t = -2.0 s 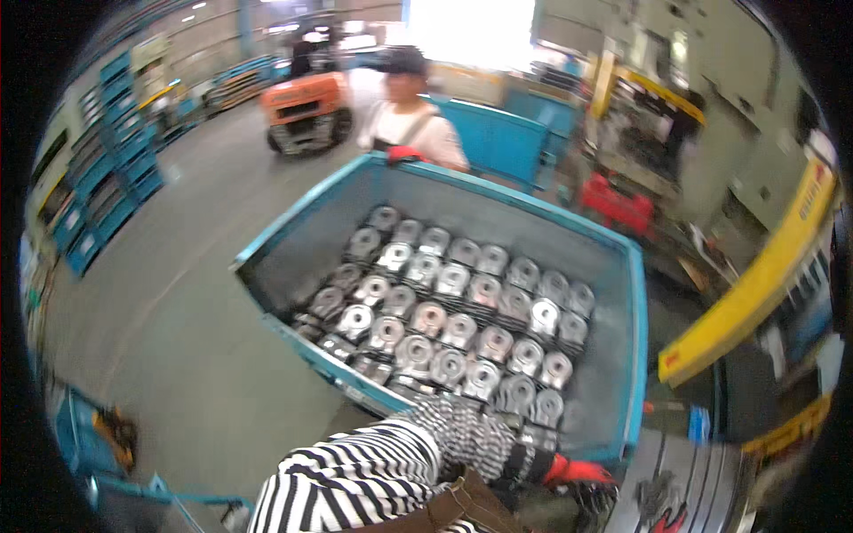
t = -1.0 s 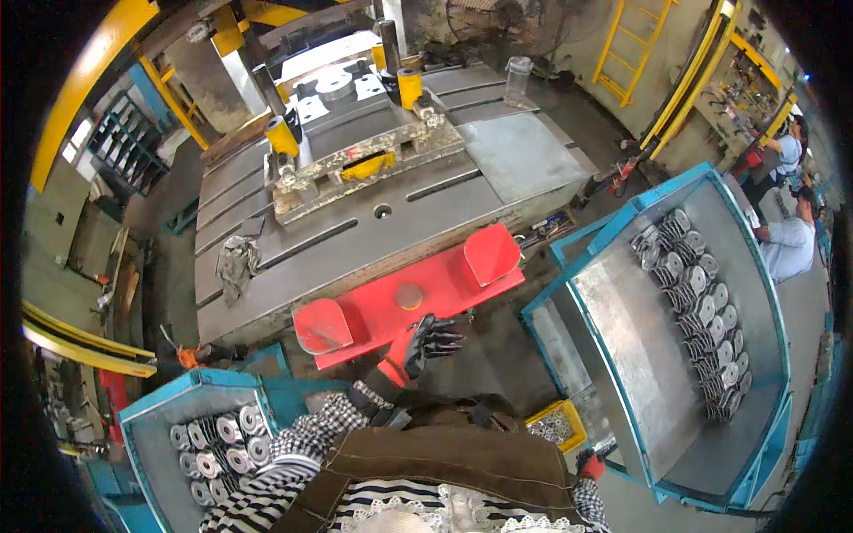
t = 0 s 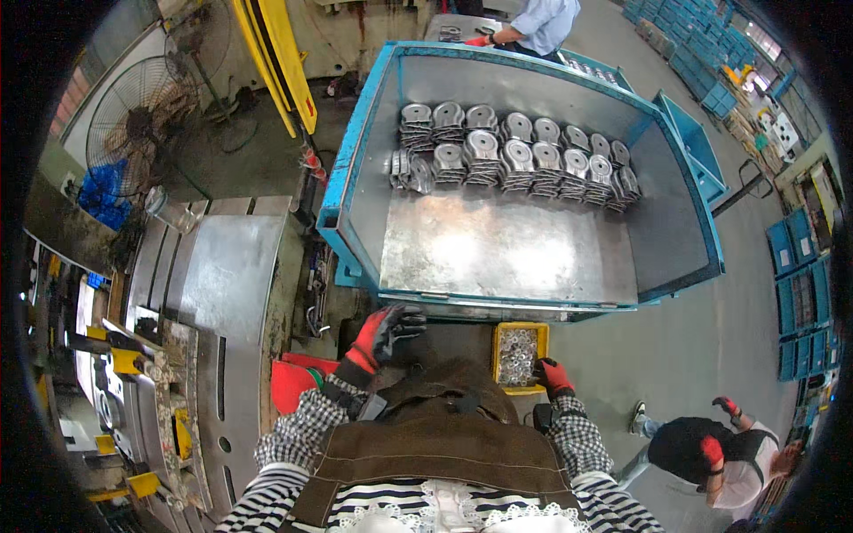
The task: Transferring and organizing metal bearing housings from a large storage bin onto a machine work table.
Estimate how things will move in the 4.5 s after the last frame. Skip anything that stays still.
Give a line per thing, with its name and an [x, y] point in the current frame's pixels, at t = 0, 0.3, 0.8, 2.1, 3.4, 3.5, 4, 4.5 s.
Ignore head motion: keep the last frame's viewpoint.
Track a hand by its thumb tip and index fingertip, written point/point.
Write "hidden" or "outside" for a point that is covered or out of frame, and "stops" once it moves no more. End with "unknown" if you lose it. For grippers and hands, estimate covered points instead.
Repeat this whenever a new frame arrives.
stack of metal bearing housings: [411, 172] [411, 172] [411, 172] [411, 172] [385, 178] [402, 175] [390, 179] [388, 187]
left hand: [391, 308]/[413, 311] [425, 270]/[439, 278] [392, 213]/[409, 219] [378, 190]/[387, 189] [380, 176]/[389, 170] [373, 180]/[380, 168] [376, 173]/[381, 163] [378, 183]/[388, 176]
right hand: [537, 361]/[532, 361] [549, 354]/[544, 354] [523, 258]/[516, 261] [507, 66]/[505, 62] [384, 149]/[386, 148] [378, 162]/[384, 163] [374, 162]/[385, 159] [375, 168]/[383, 161]

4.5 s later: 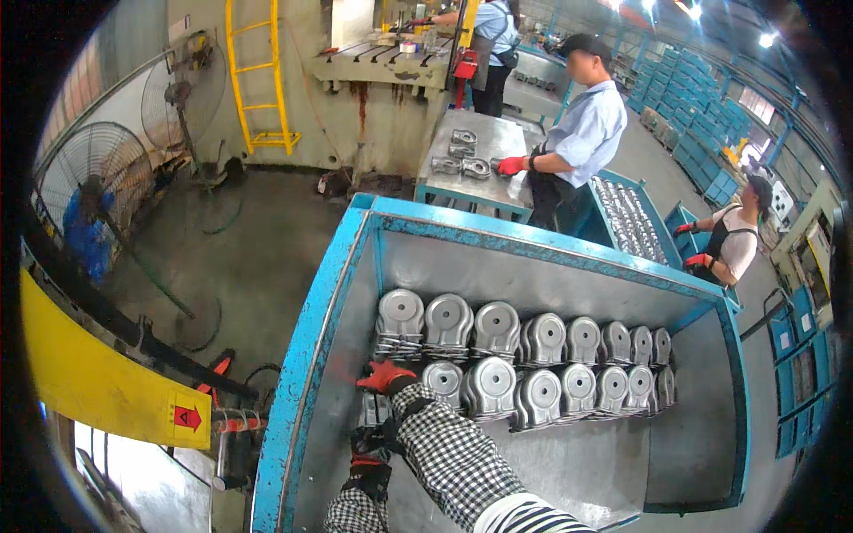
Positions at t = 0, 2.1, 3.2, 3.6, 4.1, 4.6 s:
stack of metal bearing housings: [375, 406] outside hidden hidden hidden hidden
left hand: [358, 419]/[373, 401] outside unknown
right hand: [356, 383]/[370, 360] outside/[492, 532] unknown

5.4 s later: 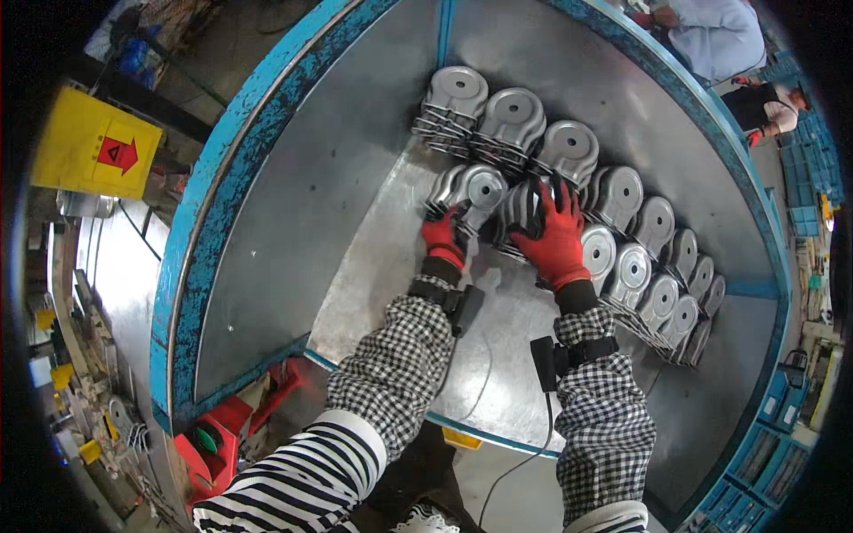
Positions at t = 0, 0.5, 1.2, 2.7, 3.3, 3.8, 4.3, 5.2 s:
stack of metal bearing housings: [469, 195] [467, 197] [390, 391] [123, 375] stops
stack of metal bearing housings: [525, 209] [525, 209] [525, 209] [525, 209] [525, 209] [516, 228] [467, 248] [395, 277]
left hand: [458, 199]/[457, 192] [450, 204]/[450, 199] [337, 408]/[365, 379] [163, 445]/[173, 423] [460, 250]/[483, 254] [492, 218]/[515, 199] [438, 248]/[463, 239] [396, 277]/[397, 247]

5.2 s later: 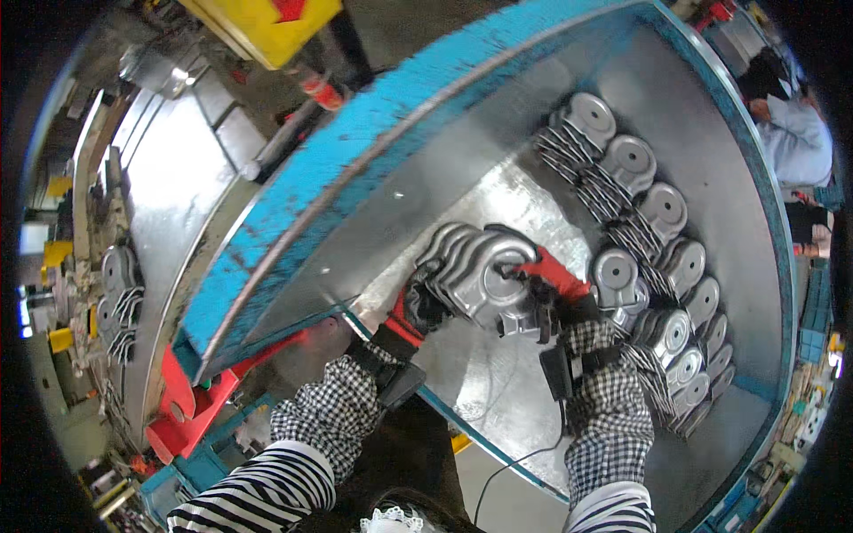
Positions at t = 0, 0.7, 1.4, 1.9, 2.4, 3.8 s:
stack of metal bearing housings: [480, 276] [532, 490] [113, 198] [113, 187] stops
left hand: [480, 276]/[492, 246] [349, 454]/[407, 508] [114, 228]/[125, 202] [122, 228]/[110, 209] [117, 225]/[124, 202] [583, 303]/[572, 281]
right hand: [509, 272]/[497, 235] [714, 478]/[687, 431] [106, 167]/[115, 173] [108, 170]/[119, 144] [68, 184]/[84, 155] [569, 321]/[589, 314]

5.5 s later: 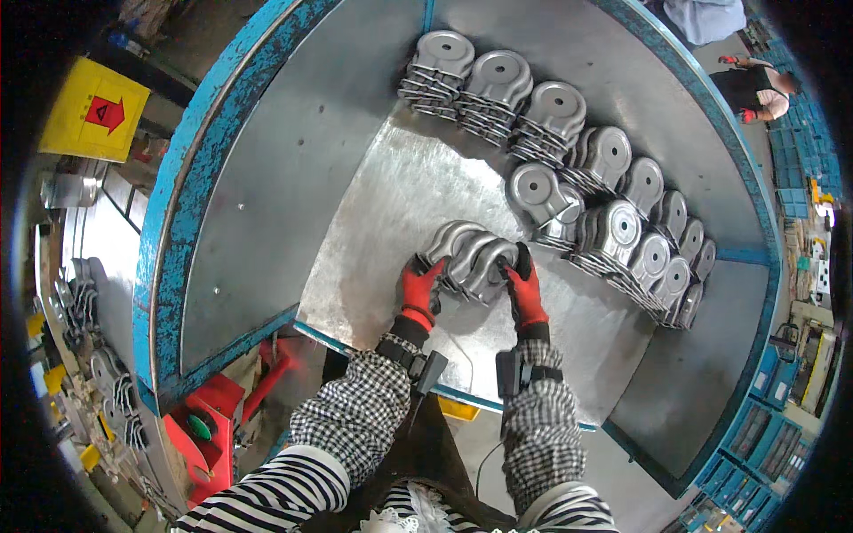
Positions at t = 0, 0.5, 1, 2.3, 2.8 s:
stack of metal bearing housings: [469, 260] [457, 249] [469, 287] [126, 293] [90, 313]
left hand: [437, 260]/[437, 260] [453, 271]/[445, 248] [442, 329]/[425, 295] [122, 368]/[119, 350] [146, 367]/[136, 341]
right hand: [512, 265]/[520, 245] [487, 252]/[493, 233] [503, 326]/[495, 313] [113, 284]/[118, 258] [93, 350]/[91, 321]

